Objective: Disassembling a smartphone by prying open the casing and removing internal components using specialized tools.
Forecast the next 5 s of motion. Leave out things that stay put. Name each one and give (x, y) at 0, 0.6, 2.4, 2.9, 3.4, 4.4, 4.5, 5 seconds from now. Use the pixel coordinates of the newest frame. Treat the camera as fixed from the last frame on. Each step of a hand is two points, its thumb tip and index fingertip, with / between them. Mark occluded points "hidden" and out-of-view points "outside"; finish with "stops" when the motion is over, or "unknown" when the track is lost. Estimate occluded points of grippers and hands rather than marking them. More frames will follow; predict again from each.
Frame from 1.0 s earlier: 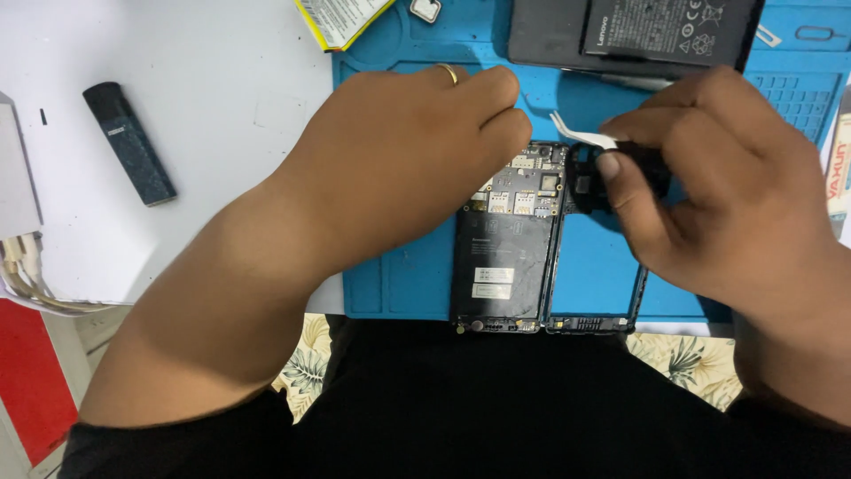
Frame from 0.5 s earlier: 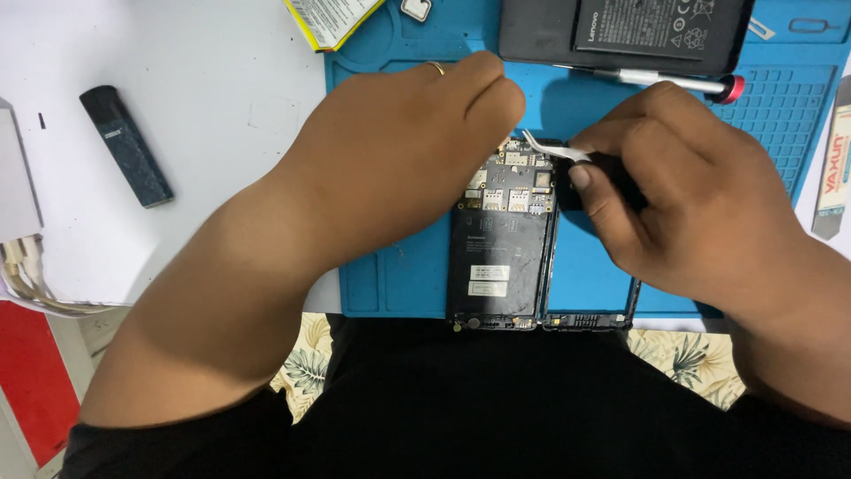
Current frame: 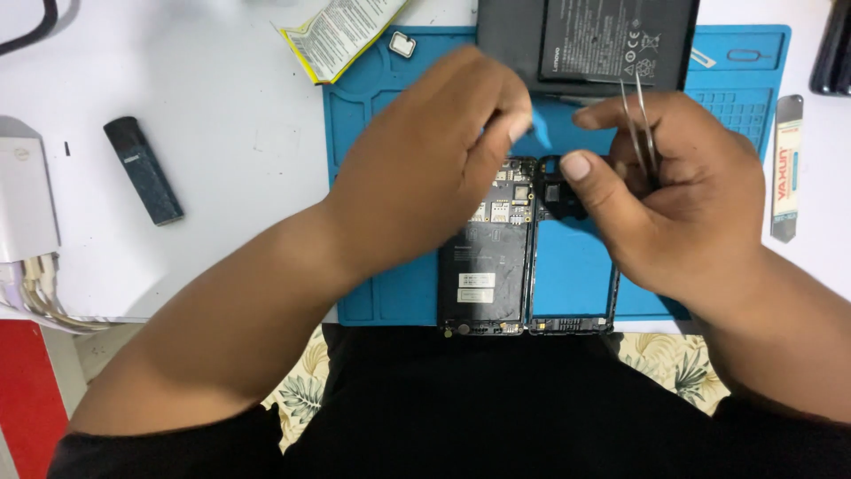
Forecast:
curved metal tweezers: (641, 133) (764, 36) (688, 89) (693, 82) (597, 129) (512, 184) stops
left hand: (511, 118)/(511, 132) (434, 1)/(433, 30) (302, 15)/(311, 37) unknown
right hand: (575, 155)/(587, 126) (755, 68)/(723, 42) (684, 119)/(673, 76) (697, 118)/(678, 74) (612, 158)/(613, 129) (529, 204)/(520, 175) stops

